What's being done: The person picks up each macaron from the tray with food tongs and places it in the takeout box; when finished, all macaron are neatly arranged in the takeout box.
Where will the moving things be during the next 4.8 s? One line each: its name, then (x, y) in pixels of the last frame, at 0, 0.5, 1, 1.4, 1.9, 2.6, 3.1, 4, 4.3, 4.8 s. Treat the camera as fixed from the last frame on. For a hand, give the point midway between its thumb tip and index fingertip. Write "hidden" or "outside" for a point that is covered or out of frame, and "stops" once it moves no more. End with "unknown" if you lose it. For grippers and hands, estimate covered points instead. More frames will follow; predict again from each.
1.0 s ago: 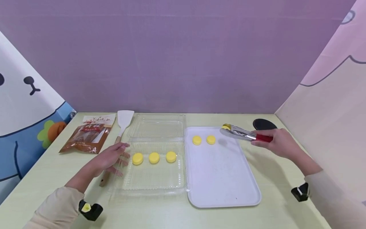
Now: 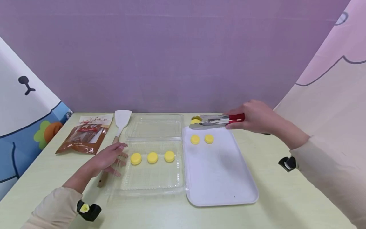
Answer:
red-handled metal tongs: (228, 119) (201, 123) (176, 133) (165, 142) (161, 151) (160, 159) (159, 160) (183, 143) (201, 137) (225, 134)
yellow macaron: (196, 122) (169, 133) (148, 147) (138, 155) (135, 164) (135, 170) stops
right hand: (224, 124) (197, 130) (174, 139) (163, 148) (160, 157) (157, 164) (155, 164) (179, 146) (197, 139) (222, 135)

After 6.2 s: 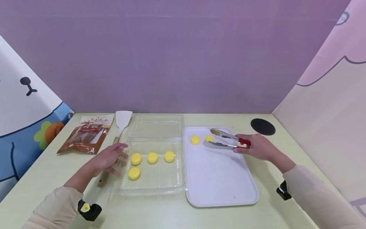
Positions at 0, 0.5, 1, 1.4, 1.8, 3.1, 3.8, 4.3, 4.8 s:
red-handled metal tongs: (237, 142) (236, 144) (236, 145) (236, 144) (236, 144) (235, 142) (239, 145) (241, 140) (242, 130)
yellow macaron: (209, 139) (209, 139) (210, 139) (211, 138) (211, 138) (210, 138) (209, 139) (210, 135) (209, 125)
right hand: (234, 146) (232, 147) (233, 147) (233, 147) (233, 146) (232, 145) (235, 148) (238, 143) (239, 133)

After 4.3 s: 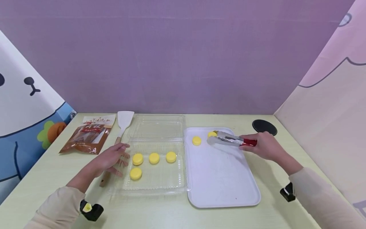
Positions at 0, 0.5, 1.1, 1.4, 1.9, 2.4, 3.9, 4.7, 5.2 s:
red-handled metal tongs: (242, 141) (244, 130) (222, 127) (205, 135) (190, 147) (181, 158) (205, 142) (228, 141) (226, 142)
yellow macaron: (212, 135) (210, 125) (187, 129) (170, 141) (158, 159) (151, 170) stops
right hand: (239, 144) (241, 134) (219, 131) (203, 139) (188, 153) (179, 163) (202, 144) (225, 143) (223, 145)

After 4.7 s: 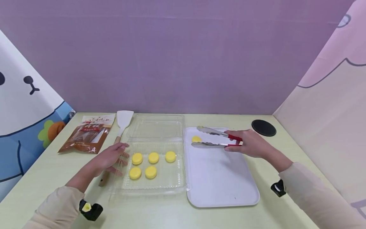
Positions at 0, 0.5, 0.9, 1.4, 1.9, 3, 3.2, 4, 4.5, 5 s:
red-handled metal tongs: (228, 141) (225, 142) (223, 143) (226, 145) (233, 146) (242, 136) (239, 134) (212, 141) (199, 151) (194, 157)
yellow macaron: (197, 140) (197, 140) (196, 140) (199, 139) (205, 140) (210, 130) (206, 130) (179, 147) (171, 162) (169, 170)
right hand: (224, 143) (222, 145) (220, 146) (223, 147) (230, 148) (239, 139) (236, 137) (209, 145) (197, 156) (194, 163)

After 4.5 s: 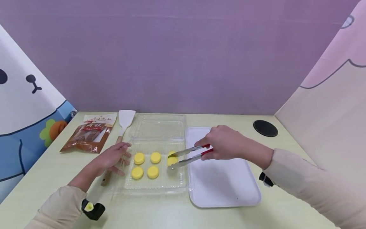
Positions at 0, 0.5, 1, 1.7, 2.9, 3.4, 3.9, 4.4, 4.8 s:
red-handled metal tongs: (201, 151) (196, 157) (196, 157) (206, 146) (247, 140) (262, 145) (268, 152) (270, 160) (269, 162)
yellow macaron: (173, 162) (171, 170) stops
right hand: (200, 156) (196, 163) (195, 163) (202, 149) (246, 141) (259, 143) (266, 153) (268, 163) (267, 166)

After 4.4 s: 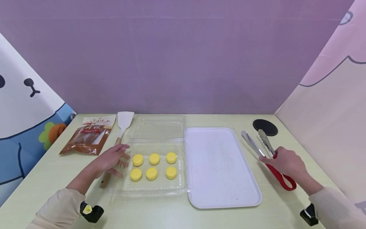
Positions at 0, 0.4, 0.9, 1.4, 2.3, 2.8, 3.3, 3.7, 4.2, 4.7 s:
right hand: (268, 162) (267, 165) (265, 166) (264, 165) (230, 131) (196, 127) (185, 130) (184, 128) (185, 123) (184, 121)

